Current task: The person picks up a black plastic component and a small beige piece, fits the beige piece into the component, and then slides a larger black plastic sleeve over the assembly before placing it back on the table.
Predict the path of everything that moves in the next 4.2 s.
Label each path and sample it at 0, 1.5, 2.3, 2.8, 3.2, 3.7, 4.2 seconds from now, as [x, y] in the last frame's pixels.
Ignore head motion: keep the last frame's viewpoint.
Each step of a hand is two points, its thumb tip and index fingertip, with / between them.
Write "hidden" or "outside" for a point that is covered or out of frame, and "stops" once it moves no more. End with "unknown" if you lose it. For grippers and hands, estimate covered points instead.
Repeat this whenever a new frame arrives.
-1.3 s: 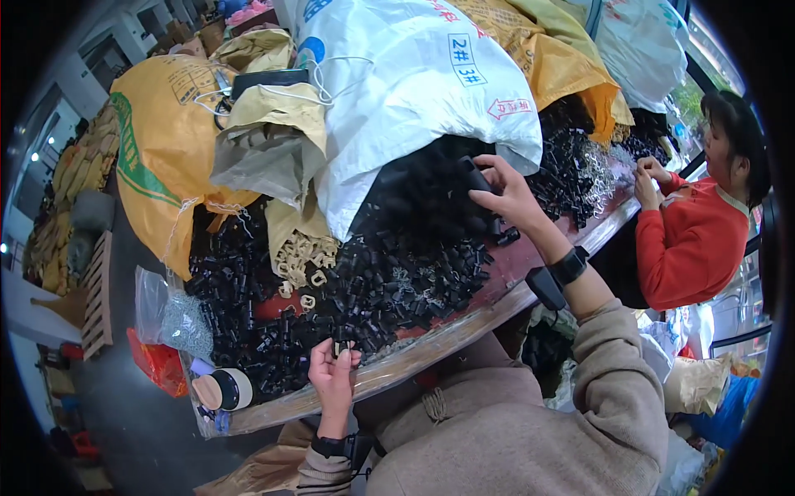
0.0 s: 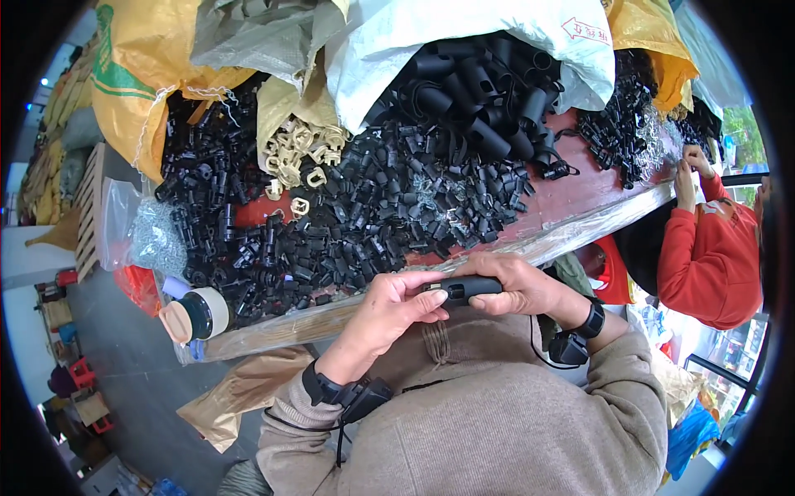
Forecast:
large black plastic sleeve: [470, 290] [436, 331] [470, 324] [536, 303] [566, 301] [543, 296] hidden
left hand: [445, 292]/[447, 273] [434, 267]/[451, 274] [481, 265]/[496, 268] [419, 246]/[412, 232] [265, 193]/[250, 178] [272, 205]/[258, 193] [337, 255]/[335, 238]
right hand: [476, 308]/[458, 275] [436, 348]/[420, 318] [466, 340]/[462, 305] [530, 326]/[532, 296] [568, 310]/[573, 290] [548, 303]/[547, 284] [473, 238]/[470, 232]

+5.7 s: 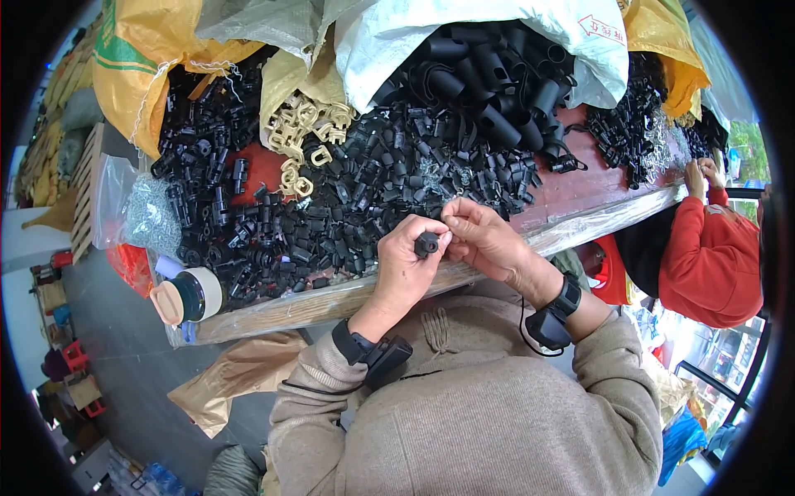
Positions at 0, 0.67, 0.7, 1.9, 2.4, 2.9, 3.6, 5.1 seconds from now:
black plastic component: [426, 244] [416, 242] [416, 242] [445, 260] [452, 261] [450, 259] [446, 254] [522, 240]
left hand: [446, 234]/[441, 230] [445, 241]/[447, 241] [446, 242]/[447, 242] [432, 259]/[452, 251] [444, 270]/[457, 259] [441, 261]/[457, 257] [434, 258]/[449, 249] [514, 238]/[522, 233]
right hand: [450, 215]/[447, 220] [457, 241]/[460, 237] [458, 242]/[461, 238] [457, 267]/[446, 231] [456, 274]/[446, 243] [490, 195]/[494, 184] [501, 190]/[505, 186] [556, 237]/[555, 236]

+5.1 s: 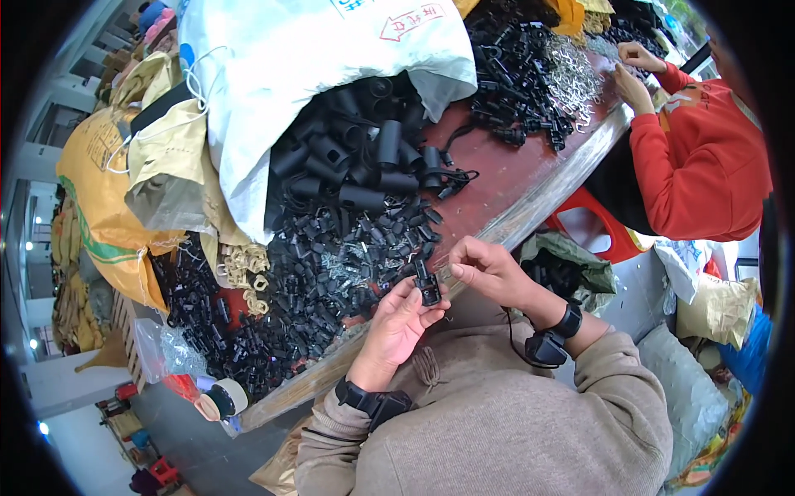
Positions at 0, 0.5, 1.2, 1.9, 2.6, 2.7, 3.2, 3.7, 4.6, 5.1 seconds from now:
black plastic component: [427, 285] [437, 284] [411, 305] [406, 300] [408, 301] [409, 296] [402, 282] [405, 273] [380, 283] [360, 298]
left hand: [413, 291]/[429, 277] [423, 289]/[438, 280] [402, 311]/[417, 300] [402, 313]/[413, 302] [399, 300]/[412, 296] [401, 297]/[412, 293] [394, 286]/[403, 273] [396, 280]/[407, 262] [368, 293]/[380, 277] [351, 308]/[361, 287]
right hand: [452, 272]/[456, 268] [450, 292]/[455, 286] [423, 313]/[424, 309] [414, 314]/[417, 303] [420, 308]/[422, 301] [422, 303]/[424, 296] [431, 277]/[435, 275] [479, 243]/[476, 227] [399, 295]/[400, 281] [379, 307]/[390, 300]

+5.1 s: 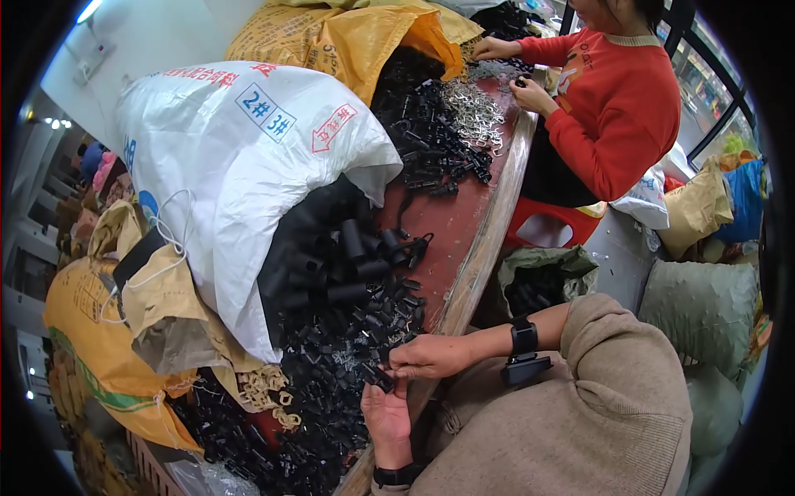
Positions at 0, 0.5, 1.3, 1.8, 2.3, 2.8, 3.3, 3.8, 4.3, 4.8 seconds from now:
black plastic component: [379, 377] [384, 388] [409, 358] [415, 353] [402, 368] [317, 431] [314, 441] [322, 422] [347, 393] [350, 382]
left hand: [374, 388]/[375, 369] [378, 398]/[380, 376] [402, 367]/[411, 354] [413, 363]/[419, 350] [398, 377]/[405, 364] [315, 442]/[317, 421] [312, 451]/[312, 433] [321, 434]/[322, 409] [342, 406]/[349, 383] [346, 391]/[357, 370]
right hand: [399, 377]/[405, 368] [409, 381]/[414, 372] [421, 359]/[421, 353] [428, 359]/[426, 351] [420, 365]/[423, 354] [323, 404]/[319, 399] [299, 407]/[294, 401] [326, 402]/[331, 401] [353, 369]/[356, 365] [365, 368]/[364, 363]

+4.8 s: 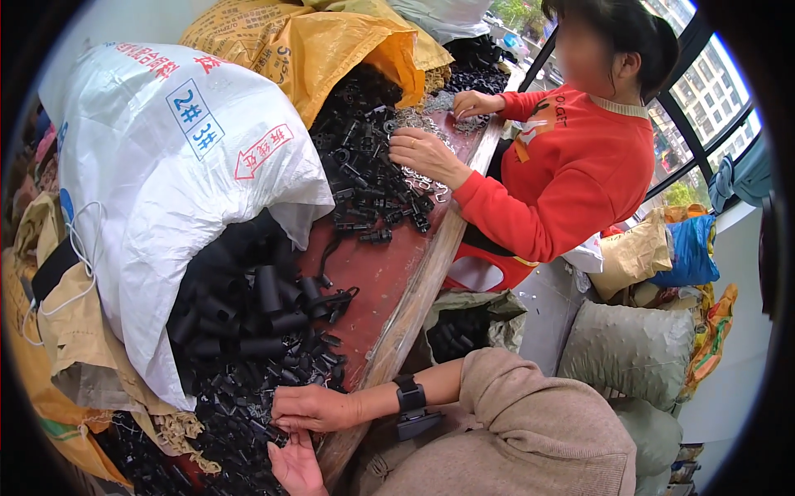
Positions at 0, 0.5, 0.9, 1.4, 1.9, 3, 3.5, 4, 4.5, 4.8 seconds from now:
black plastic component: [270, 433] [272, 438] [292, 433] [329, 417] [334, 412] [356, 425] [354, 428] [349, 429] [341, 436] [340, 439]
small beige plastic piece: hidden hidden [342, 372] [516, 241] [363, 392] [358, 428] [351, 426] [348, 428] [342, 439] [341, 440]
left hand: [265, 444]/[275, 420] [267, 448]/[274, 426] [288, 445]/[291, 428] [318, 426]/[322, 413] [328, 421]/[331, 410] [345, 425]/[352, 414] [343, 430]/[350, 420] [335, 430]/[343, 423] [329, 442]/[338, 427] [326, 442]/[335, 429]
right hand: [284, 426]/[283, 420] [296, 437]/[291, 431] [351, 368]/[350, 365] [519, 235]/[516, 236] [365, 379]/[359, 377] [358, 423]/[354, 417] [353, 427]/[350, 420] [350, 426]/[350, 419] [345, 440]/[344, 431] [342, 440]/[341, 432]

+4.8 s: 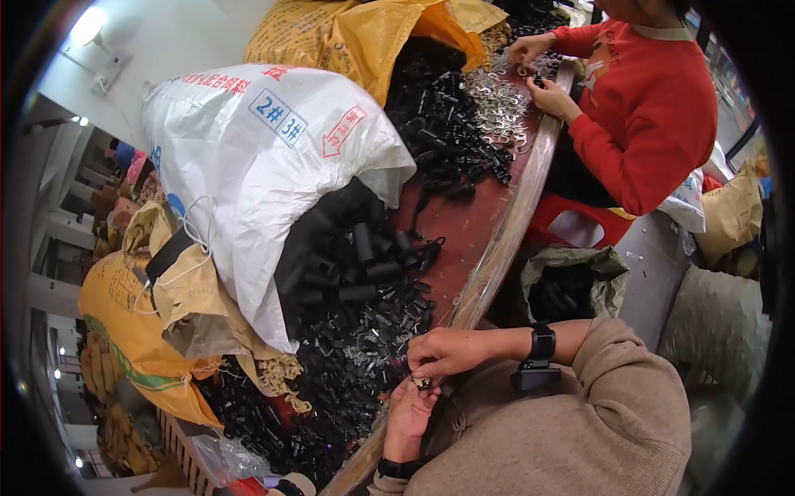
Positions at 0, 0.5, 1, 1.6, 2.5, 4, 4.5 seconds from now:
small beige plastic piece: [421, 381] [423, 372] [424, 373] [419, 373] [422, 373] [428, 375] [410, 393]
right hand: [418, 378]/[421, 372] [422, 367]/[425, 362] [424, 367]/[429, 362] [420, 368]/[425, 362] [421, 363]/[427, 356] [425, 372]/[432, 363] [413, 388]/[420, 379]

